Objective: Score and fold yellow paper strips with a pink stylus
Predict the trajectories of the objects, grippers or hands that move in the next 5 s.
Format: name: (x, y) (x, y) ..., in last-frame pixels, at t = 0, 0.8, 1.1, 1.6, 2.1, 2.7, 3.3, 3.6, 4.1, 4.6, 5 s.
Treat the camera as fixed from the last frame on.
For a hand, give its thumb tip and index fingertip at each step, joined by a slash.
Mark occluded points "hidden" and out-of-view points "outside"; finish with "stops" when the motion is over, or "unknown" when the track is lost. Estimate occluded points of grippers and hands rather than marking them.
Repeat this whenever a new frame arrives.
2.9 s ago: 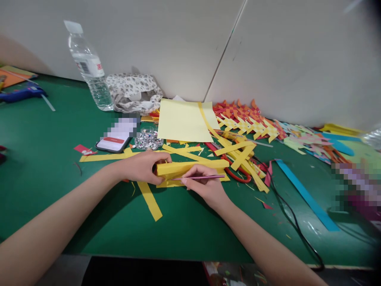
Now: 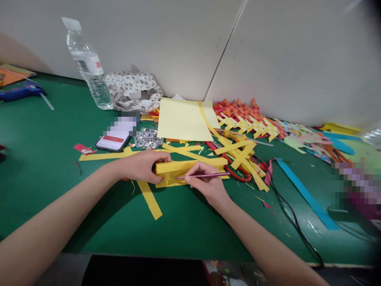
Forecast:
left hand: (160, 179)/(165, 170) (160, 179)/(165, 170) (159, 179)/(165, 170) (160, 179)/(165, 170) (159, 179)/(165, 171) (160, 179)/(165, 170) (160, 178)/(165, 169) (161, 178)/(165, 170) (161, 179)/(165, 171) (167, 178)/(177, 156) (165, 177)/(176, 157)

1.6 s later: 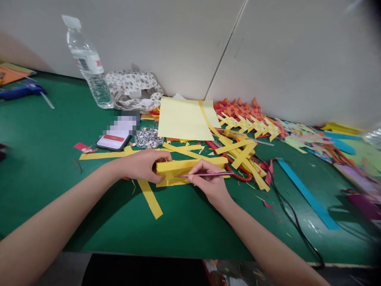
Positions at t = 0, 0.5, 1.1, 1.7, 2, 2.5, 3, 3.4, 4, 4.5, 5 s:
pink stylus: (205, 175) (200, 177) (198, 178) (203, 174) (200, 175) (204, 174) (206, 173) (202, 176) stops
left hand: (161, 178)/(166, 170) (160, 178)/(165, 170) (161, 179)/(166, 169) (160, 177)/(165, 168) (162, 177)/(166, 169) (162, 178)/(165, 170) (167, 177)/(178, 156) (166, 176)/(177, 156) (166, 177)/(178, 159) (165, 177)/(178, 163) (166, 178)/(177, 164)
right hand: (188, 176)/(193, 178) (182, 180)/(186, 181) (181, 180)/(184, 181) (185, 177)/(189, 178) (183, 178)/(187, 179) (186, 176)/(190, 178) (189, 175)/(193, 177) (185, 178)/(190, 179) stops

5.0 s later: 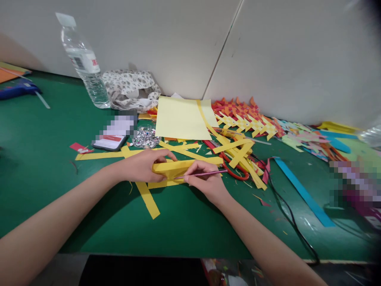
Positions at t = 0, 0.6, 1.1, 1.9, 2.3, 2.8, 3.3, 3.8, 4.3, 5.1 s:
pink stylus: (201, 175) (201, 174) (201, 173) (203, 172) (202, 173) (203, 173) (204, 173) (205, 173) (208, 171) (199, 176)
right hand: (184, 177)/(188, 179) (185, 176)/(189, 178) (184, 176)/(188, 178) (185, 175)/(190, 177) (186, 177)/(190, 178) (186, 177)/(189, 179) (186, 176)/(190, 178) (187, 176)/(192, 177) (191, 174)/(195, 175) (182, 179)/(184, 179)

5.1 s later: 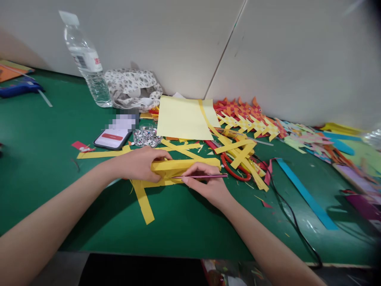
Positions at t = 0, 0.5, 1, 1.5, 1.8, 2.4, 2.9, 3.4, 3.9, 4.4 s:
pink stylus: (200, 176) (199, 177) (198, 176) (198, 176) (198, 175) (202, 174) (198, 175) (201, 174) (209, 170) (200, 175)
left hand: (159, 177)/(170, 166) (158, 178)/(166, 170) (159, 179)/(166, 171) (158, 179)/(167, 172) (159, 180)/(167, 172) (159, 179)/(166, 173) (158, 180)/(167, 173) (158, 180)/(165, 173) (158, 177)/(164, 171) (161, 174)/(172, 161)
right hand: (184, 179)/(185, 179) (182, 179)/(183, 180) (182, 179)/(183, 179) (181, 177)/(183, 179) (182, 178)/(185, 179) (185, 176)/(189, 178) (181, 179)/(184, 180) (185, 176)/(188, 179) (191, 173)/(196, 173) (183, 177)/(185, 177)

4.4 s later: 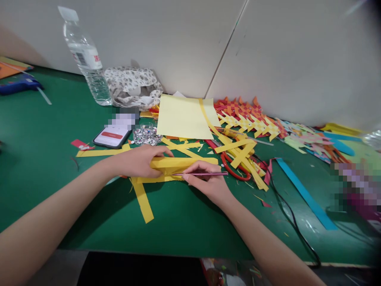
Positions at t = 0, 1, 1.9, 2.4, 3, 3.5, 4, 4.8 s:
pink stylus: (200, 174) (198, 176) (201, 175) (200, 175) (200, 175) (203, 173) (201, 174) (211, 171)
left hand: (161, 173)/(172, 160) (161, 171)/(169, 160) (164, 171)/(161, 172) stops
right hand: (183, 177)/(185, 177) (181, 178)/(182, 177) (183, 176)/(185, 176) (182, 177)/(184, 176) (183, 177)/(185, 176) (186, 176)/(188, 176) (184, 176)/(185, 176) (194, 173)/(197, 173)

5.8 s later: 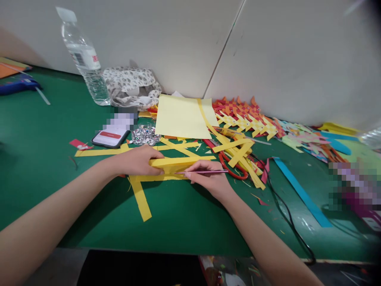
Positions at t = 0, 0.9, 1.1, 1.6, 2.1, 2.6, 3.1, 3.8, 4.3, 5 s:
pink stylus: (201, 172) (200, 171) (198, 171) (196, 172) (207, 171) (213, 170) (213, 169) (213, 170) (210, 169) (209, 171)
wide folded yellow paper strip: (179, 168) (179, 167) (179, 167) (178, 167) (179, 168) (179, 168) (178, 167) (178, 168) (175, 168) (166, 173)
left hand: (164, 172)/(160, 171) (164, 171)/(160, 170) (163, 171)/(158, 171) (163, 171)/(158, 172) (163, 172)/(156, 171) (163, 172)/(156, 171) (164, 172)/(157, 171) (164, 172)/(156, 171) (157, 175)/(168, 157) (168, 173)/(172, 167)
right hand: (184, 174)/(187, 174) (184, 172)/(186, 172) (181, 173)/(183, 173) (180, 175)/(182, 174) (190, 174)/(194, 174) (195, 172)/(199, 172) (197, 171)/(200, 171) (196, 172)/(201, 172) (196, 172)/(199, 173) (192, 175)/(194, 173)

